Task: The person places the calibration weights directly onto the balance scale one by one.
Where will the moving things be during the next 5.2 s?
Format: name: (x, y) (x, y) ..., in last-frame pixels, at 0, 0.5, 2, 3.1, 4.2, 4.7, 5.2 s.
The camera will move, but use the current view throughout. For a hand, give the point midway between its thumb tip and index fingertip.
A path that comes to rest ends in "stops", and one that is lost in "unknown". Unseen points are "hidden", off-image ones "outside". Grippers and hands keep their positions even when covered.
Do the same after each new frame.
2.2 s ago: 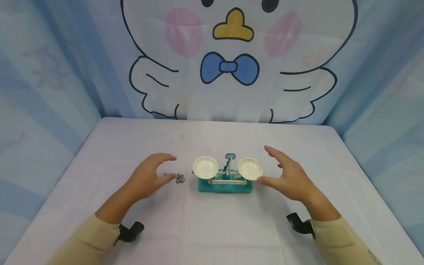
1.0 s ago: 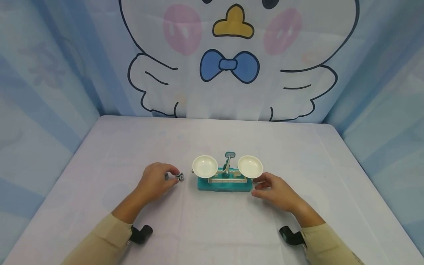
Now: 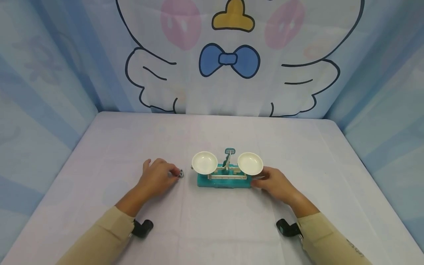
small metal calibration weight: (178, 174) (178, 175) (185, 161) (206, 156) (205, 160) stops
left hand: (180, 177) (180, 179) (187, 162) (207, 157) (196, 156) (181, 166) (179, 171)

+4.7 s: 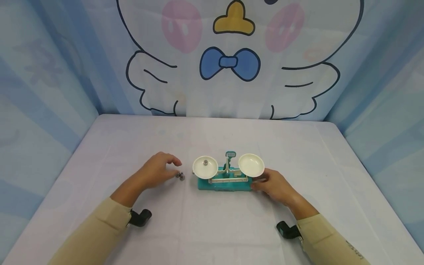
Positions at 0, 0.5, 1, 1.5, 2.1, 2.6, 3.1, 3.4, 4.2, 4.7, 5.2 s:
small metal calibration weight: (178, 175) (178, 175) (178, 172) (177, 166) (198, 159) (212, 163) (212, 165) stops
left hand: (182, 169) (179, 173) (180, 174) (181, 167) (201, 161) (214, 164) (214, 167) (215, 167) (194, 162) (185, 176) (184, 178)

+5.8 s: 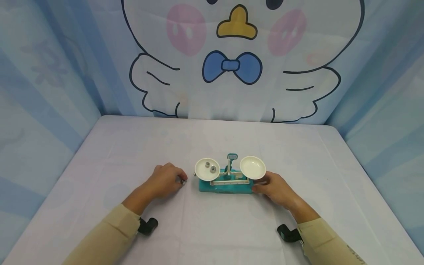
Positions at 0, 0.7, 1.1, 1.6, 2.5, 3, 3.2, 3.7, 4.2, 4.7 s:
small metal calibration weight: (182, 181) (184, 176) (186, 168) (200, 165) (203, 167) stops
tiny metal calibration weight: hidden hidden hidden hidden hidden (184, 176) (184, 176) (184, 174) (184, 173) (186, 168)
left hand: (185, 182) (186, 177) (190, 169) (203, 166) (206, 167) (195, 161) (191, 166) (186, 173) (187, 174) (187, 168)

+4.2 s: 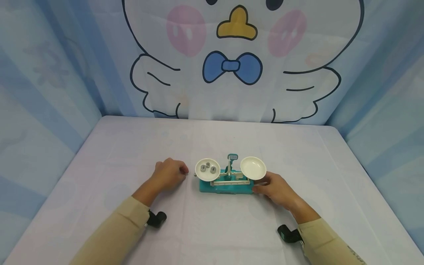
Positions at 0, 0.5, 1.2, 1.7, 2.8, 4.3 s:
tiny metal calibration weight: (185, 174) (186, 168) (199, 163) (208, 169) (209, 171) (206, 172)
left hand: (188, 174) (188, 168) (202, 163) (210, 171) (211, 170) (177, 169)

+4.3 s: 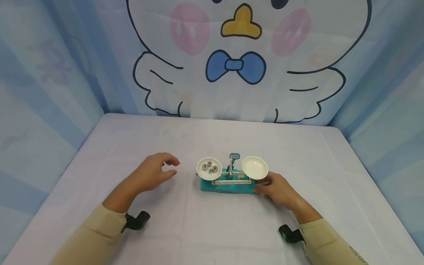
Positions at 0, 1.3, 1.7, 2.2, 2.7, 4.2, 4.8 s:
larger metal calibration weight: hidden (169, 174) (179, 168) (213, 154) (247, 152) hidden hidden
left hand: (179, 168) (173, 176) (183, 169) (218, 157) (252, 155) (257, 163) (257, 163)

